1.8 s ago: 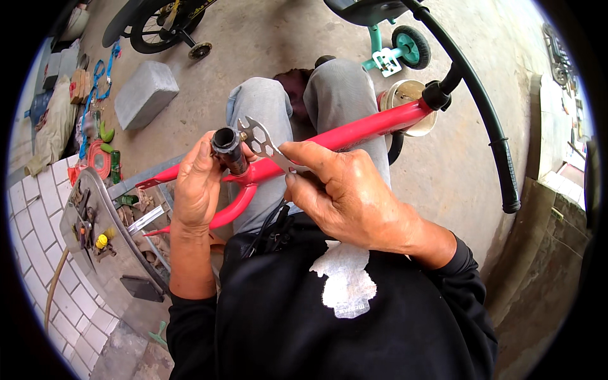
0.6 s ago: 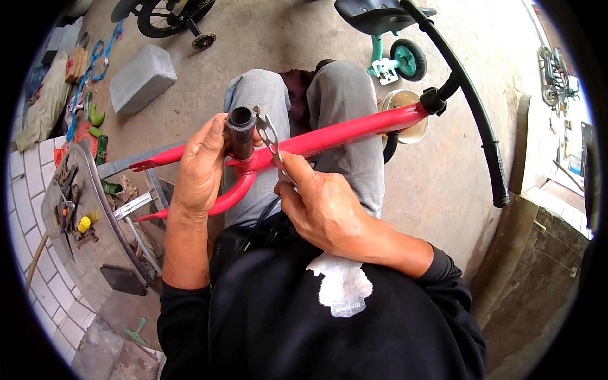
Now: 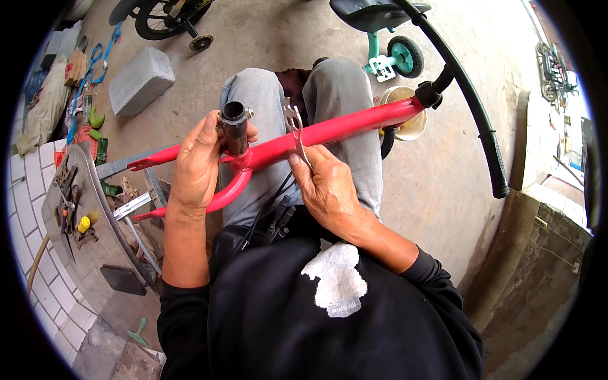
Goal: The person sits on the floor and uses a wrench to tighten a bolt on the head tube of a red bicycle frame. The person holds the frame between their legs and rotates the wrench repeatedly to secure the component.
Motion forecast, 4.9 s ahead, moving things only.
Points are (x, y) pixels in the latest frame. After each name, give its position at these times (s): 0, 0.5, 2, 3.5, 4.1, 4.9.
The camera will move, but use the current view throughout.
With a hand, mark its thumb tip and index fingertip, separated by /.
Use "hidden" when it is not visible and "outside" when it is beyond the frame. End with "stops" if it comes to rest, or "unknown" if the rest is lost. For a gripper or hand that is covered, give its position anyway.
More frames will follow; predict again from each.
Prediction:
flat silver multi-hole wrench: (298, 141) (282, 141) (258, 143) (265, 147) (295, 127) (272, 145)
left hand: (206, 116)/(242, 119) (204, 117)/(240, 124) (193, 117)/(231, 118) stops
right hand: (293, 159)/(296, 154) (288, 154)/(281, 151) (265, 161)/(276, 161) (279, 182)/(288, 175) (285, 146)/(289, 149) (283, 171)/(293, 169)

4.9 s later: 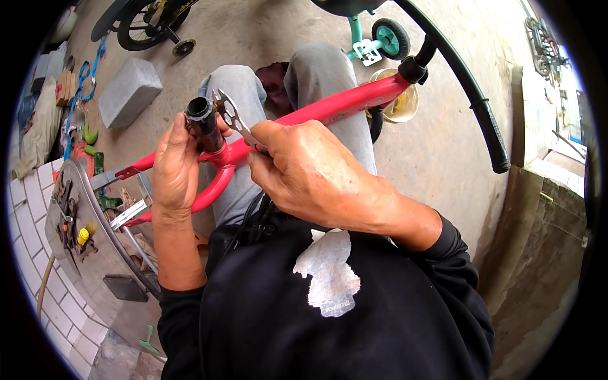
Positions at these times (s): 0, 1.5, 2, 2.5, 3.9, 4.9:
flat silver multi-hole wrench: (247, 134) (256, 140) (273, 127) (257, 126) (250, 134) (245, 98)
red bicycle frame with black handlebar: (296, 118) (278, 130) (287, 126) (292, 119) (282, 123) (272, 134)
left hand: (172, 119)/(210, 114) (302, 321)/(322, 317) (181, 114)/(224, 114) (176, 116)/(218, 115) (178, 111)/(219, 115) (179, 110)/(221, 112)
right hand: (260, 159)/(270, 157) (262, 160)/(264, 153) (254, 151)/(256, 154) (265, 149)/(266, 128) (271, 157)/(261, 128) (256, 110)/(257, 95)

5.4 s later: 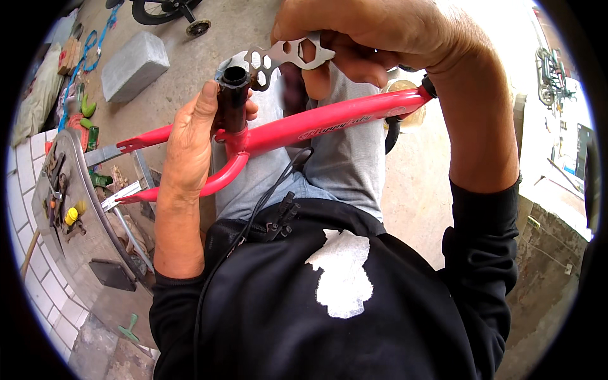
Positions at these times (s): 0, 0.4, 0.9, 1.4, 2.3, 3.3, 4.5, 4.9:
flat silver multi-hole wrench: (283, 54) (291, 84) (273, 120) (278, 120) (290, 89) (293, 91) (298, 74) (293, 73)
red bicycle frame with black handlebar: (309, 124) (296, 127) (315, 123) (314, 122) (303, 130) (302, 128) (312, 126) (310, 125)
right hand: (311, 43)/(342, 61) (312, 101)/(299, 87) (274, 143)/(281, 138) (284, 137)/(289, 145) (304, 98)/(318, 110) (310, 100)/(332, 112) (326, 54)/(352, 96) (319, 52)/(354, 96)

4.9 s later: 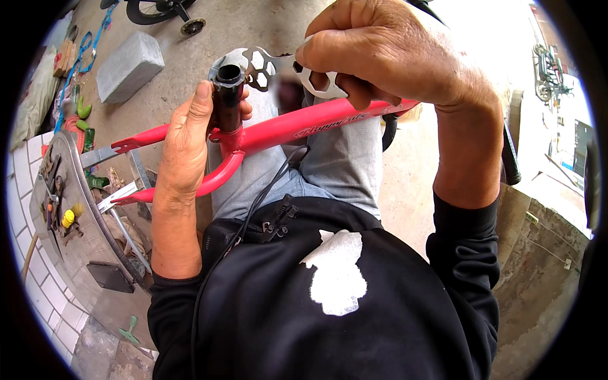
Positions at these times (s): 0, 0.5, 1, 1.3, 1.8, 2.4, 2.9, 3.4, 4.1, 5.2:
flat silver multi-hole wrench: (289, 66) (286, 64) (276, 78) (275, 119) (290, 101) (292, 84) (293, 88) (289, 70) (279, 110) (285, 97)
red bicycle frame with black handlebar: (306, 121) (306, 121) (302, 121) (308, 114) (311, 118) (301, 125) (301, 124) (308, 122) (306, 116) (290, 128)
right hand: (315, 45)/(351, 89) (295, 19)/(346, 72) (290, 104)/(298, 100) (286, 146)/(304, 150) (301, 130)/(302, 127) (314, 101)/(310, 109) (318, 102)/(316, 102) (328, 67)/(359, 97) (296, 137)/(299, 136) (297, 114)/(310, 130)

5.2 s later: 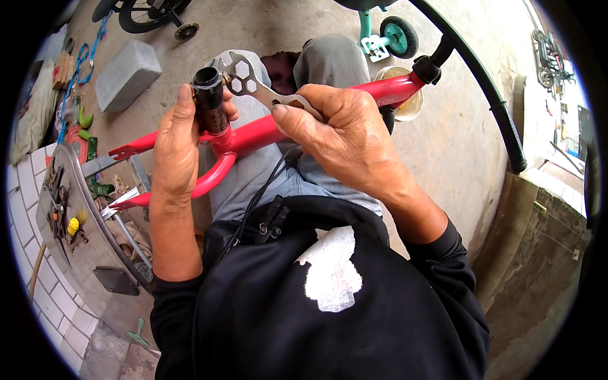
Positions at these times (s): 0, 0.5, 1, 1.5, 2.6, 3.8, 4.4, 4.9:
flat silver multi-hole wrench: (266, 96) (273, 90) (267, 80) (256, 76) (274, 100) (256, 55) (254, 59) (255, 112)
red bicycle frame with black handlebar: (277, 126) (284, 123) (289, 122) (288, 119) (295, 115) (295, 118) (291, 116) (297, 112)
right hand: (278, 112)/(295, 127) (289, 105)/(310, 121) (276, 87)/(302, 98) (256, 83)/(293, 87) (279, 122)/(281, 120) (261, 31)/(306, 51) (269, 52)/(275, 61) (261, 134)/(270, 134)

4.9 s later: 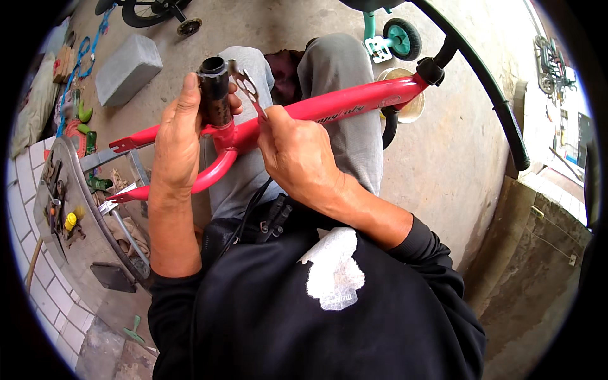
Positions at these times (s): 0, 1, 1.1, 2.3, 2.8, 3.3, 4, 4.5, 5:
flat silver multi-hole wrench: (258, 109) (281, 94) (279, 94) (267, 49) (270, 92) (280, 100) (270, 86) (259, 67) (257, 116)
red bicycle frame with black handlebar: (302, 111) (279, 127) (279, 126) (302, 117) (273, 127) (274, 127) (283, 125) (296, 120) (302, 113)
left hand: (185, 76)/(231, 87) (180, 99)/(219, 91) (180, 99)/(219, 91) (184, 90)/(225, 88) stops
right hand: (264, 132)/(274, 132) (291, 112)/(291, 99) (290, 112)/(291, 98) (301, 44)/(316, 44) (285, 116)/(280, 98) (289, 127)/(286, 115) (294, 100)/(296, 84) (274, 49)/(318, 79) (267, 139)/(278, 140)

